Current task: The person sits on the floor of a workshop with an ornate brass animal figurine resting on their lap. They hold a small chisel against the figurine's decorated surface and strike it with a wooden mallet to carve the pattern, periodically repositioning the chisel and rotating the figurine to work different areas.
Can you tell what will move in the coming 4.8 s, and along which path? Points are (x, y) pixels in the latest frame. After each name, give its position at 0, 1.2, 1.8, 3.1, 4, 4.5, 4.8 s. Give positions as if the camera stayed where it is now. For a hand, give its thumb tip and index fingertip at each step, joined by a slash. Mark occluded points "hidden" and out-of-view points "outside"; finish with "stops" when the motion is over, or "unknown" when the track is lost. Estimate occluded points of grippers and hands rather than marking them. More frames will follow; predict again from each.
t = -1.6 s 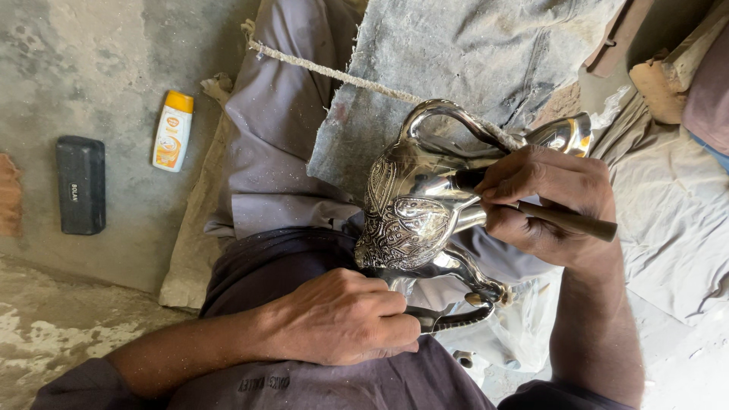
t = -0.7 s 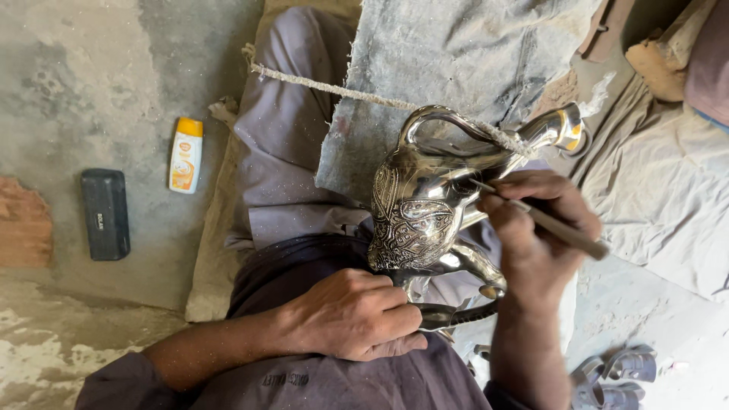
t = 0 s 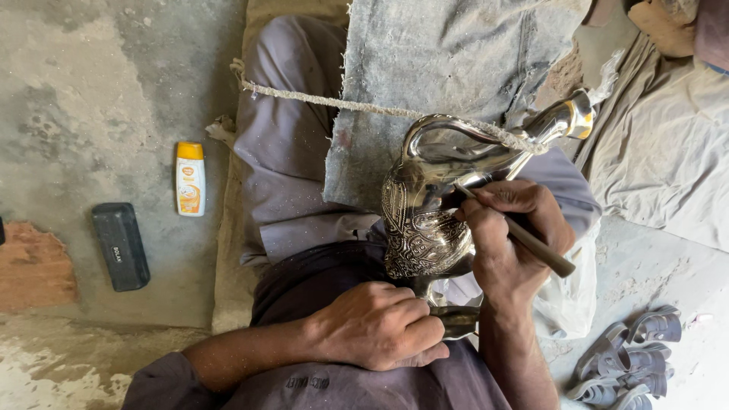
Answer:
small chisel: (516, 231) (473, 262) (493, 240) (503, 237) (482, 244) (564, 252) (522, 274)
left hand: (446, 357)/(408, 335) (448, 367)/(408, 336) (448, 364)/(411, 335) (443, 359)/(405, 335) (446, 359)/(411, 332) (442, 347)/(407, 330) (401, 346)/(371, 326)
right hand: (485, 200)/(490, 204) (434, 223)/(450, 226) (462, 200)/(475, 209) (477, 203)/(488, 208) (453, 207)/(466, 219) (543, 222)/(546, 224) (501, 250)/(504, 240)

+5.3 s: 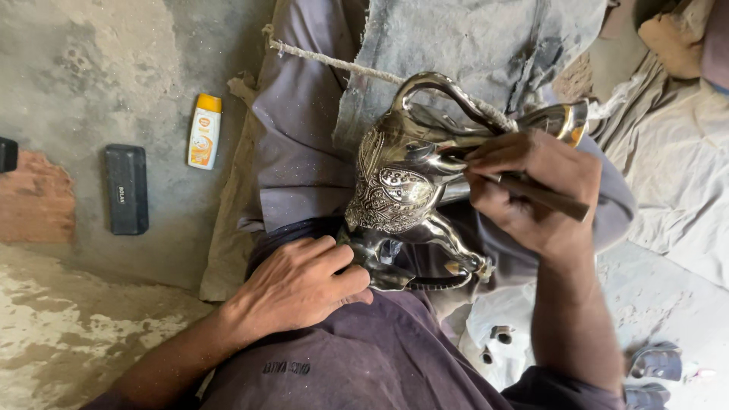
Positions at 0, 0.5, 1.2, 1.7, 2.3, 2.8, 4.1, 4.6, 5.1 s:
ornate brass elephant figurine: (410, 184) (408, 173) (407, 177) (421, 156) stops
small chisel: (521, 188) (519, 163) (535, 189) (480, 288) (298, 102) (349, 92) (487, 116) (421, 99) (425, 102)
wooden mallet: hidden hidden hidden hidden hidden hidden (617, 134) (584, 14) (488, 139)
left hand: (369, 302)/(343, 284) (375, 303)/(346, 284) (372, 308)/(345, 288) (434, 319)/(452, 254) (326, 130)/(303, 96) (375, 125)/(365, 84) (464, 142)/(479, 112) (436, 127)/(422, 106) (405, 146)/(405, 119)
right hand: (482, 181)/(492, 172) (460, 161)/(481, 144) (479, 167)/(494, 178) (449, 276)/(457, 261) (460, 242)/(461, 245) (502, 248)/(512, 252) (637, 184)/(666, 132) (708, 110)/(681, 14) (638, 117)/(650, 9)

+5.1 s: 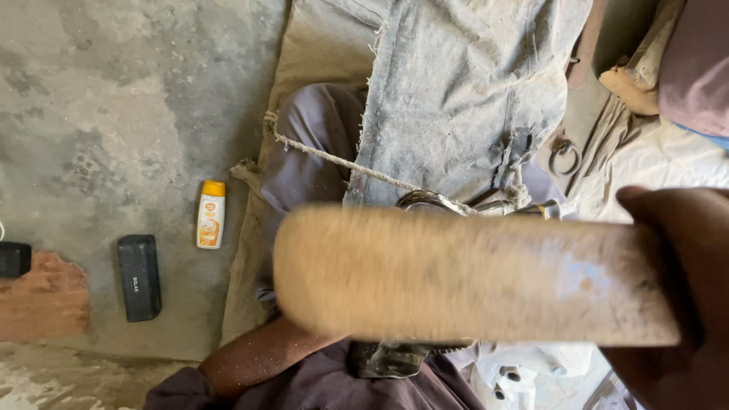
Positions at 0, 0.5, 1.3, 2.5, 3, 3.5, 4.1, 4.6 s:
small chisel: (424, 224) (427, 224) (489, 272) (463, 219) (456, 226) (467, 245) (459, 297) (475, 246)
wooden mallet: (484, 277) (550, 183) (568, 311) (581, 221) (571, 280) (552, 283) (536, 381) (537, 339)
left hand: (410, 258)/(407, 234) (443, 254)/(429, 226) (449, 263)/(480, 258) (455, 247)/(459, 211) (445, 259)/(452, 223) (447, 256)/(485, 233) (427, 265)/(470, 294) (452, 223)/(490, 250)
right hand: (604, 264)/(602, 196) (648, 237)/(627, 177) (553, 323)/(585, 313) (566, 280)/(599, 242) (518, 328)/(552, 316) (520, 330)/(557, 311) (500, 346)/(535, 345) (504, 340)/(543, 345)

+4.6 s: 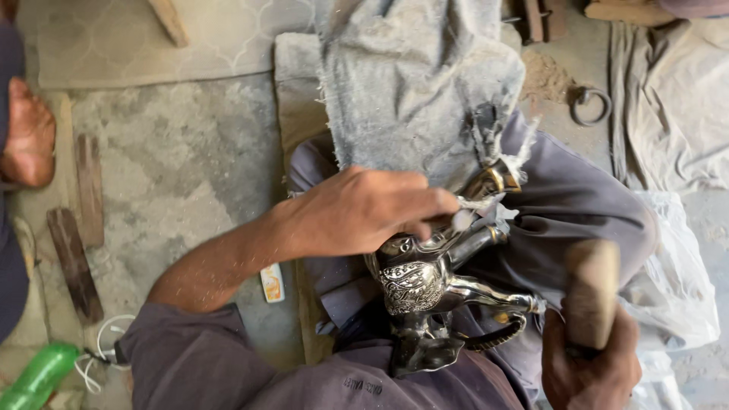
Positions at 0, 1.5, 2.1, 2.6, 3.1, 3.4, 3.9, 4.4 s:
small chisel: (447, 221) (444, 222) (392, 209) (416, 212) (446, 233) (446, 238) (455, 244) (450, 250)
wooden mallet: (590, 298) (590, 215) (574, 173) (506, 173) (552, 251) (572, 250) (640, 266) (598, 262)
left hand: (421, 209)/(458, 220) (418, 230)/(449, 214) (409, 230)/(393, 191) (421, 235)/(416, 196) (416, 240)/(455, 223) (423, 241)/(461, 227) (420, 240)/(462, 230) (420, 243)/(462, 237)
right hand: (554, 310)/(599, 304) (551, 255)/(593, 218) (586, 226)/(610, 179) (574, 235)/(580, 181) (575, 289)/(600, 258) (577, 296)/(602, 273) (587, 293)/(602, 261) (594, 287)/(626, 273)

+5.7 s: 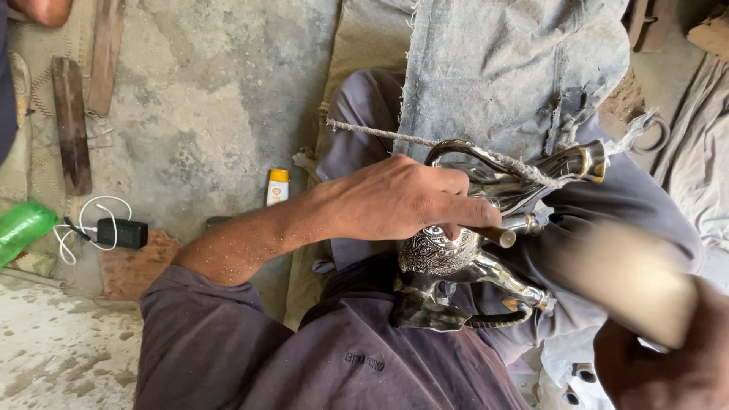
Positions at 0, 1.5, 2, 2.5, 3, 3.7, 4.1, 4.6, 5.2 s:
small chisel: (484, 232) (471, 170) (460, 174) (454, 179) (444, 179) (432, 200) (477, 168) (494, 184) (503, 201)
wooden mallet: (627, 285) (659, 141) (559, 164) (592, 135) (526, 150) (493, 174) (638, 181) (585, 212) (558, 263)
left hand: (459, 213)/(505, 221) (470, 200)/(473, 168) (458, 201)/(448, 176) (455, 205)/(452, 180) (450, 204)/(443, 184) (438, 214)/(438, 195) (477, 190)/(489, 149) (485, 212)/(498, 174) (465, 202)/(508, 197)
right hand: (632, 317)/(666, 298) (639, 232)/(662, 177) (624, 209)/(635, 159) (615, 196)/(642, 147) (590, 204)/(618, 140) (568, 232)/(594, 168) (598, 266)/(640, 245) (617, 284)/(646, 244) (577, 305)/(618, 278)

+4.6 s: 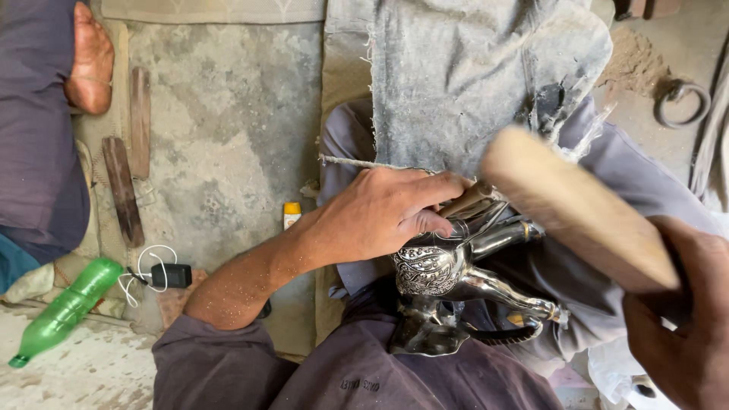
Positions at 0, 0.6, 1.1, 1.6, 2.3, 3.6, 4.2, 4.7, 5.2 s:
small chisel: (459, 205) (473, 219) (462, 214) (475, 189) (469, 201) (384, 193) (384, 182) (387, 187) (390, 192)
wooden mallet: (583, 214) (564, 271) (574, 235) (667, 209) (675, 209) (698, 208) outside (382, 154) (386, 106)
left hand: (453, 234)/(462, 194) (437, 224)/(476, 216) (436, 223)/(470, 200) (467, 215)/(484, 178) (449, 211)/(466, 195) (397, 215)/(389, 186) (409, 193)/(389, 175) (407, 199)/(392, 183) (412, 198)/(396, 176)
right hand: (630, 291)/(656, 243) (592, 316)/(632, 283) (627, 298)/(647, 256) (608, 288)/(630, 278) (600, 283)/(657, 257) (640, 286)/(677, 263) (711, 207)/outside (494, 116)/(407, 23) (496, 89)/(410, 43)

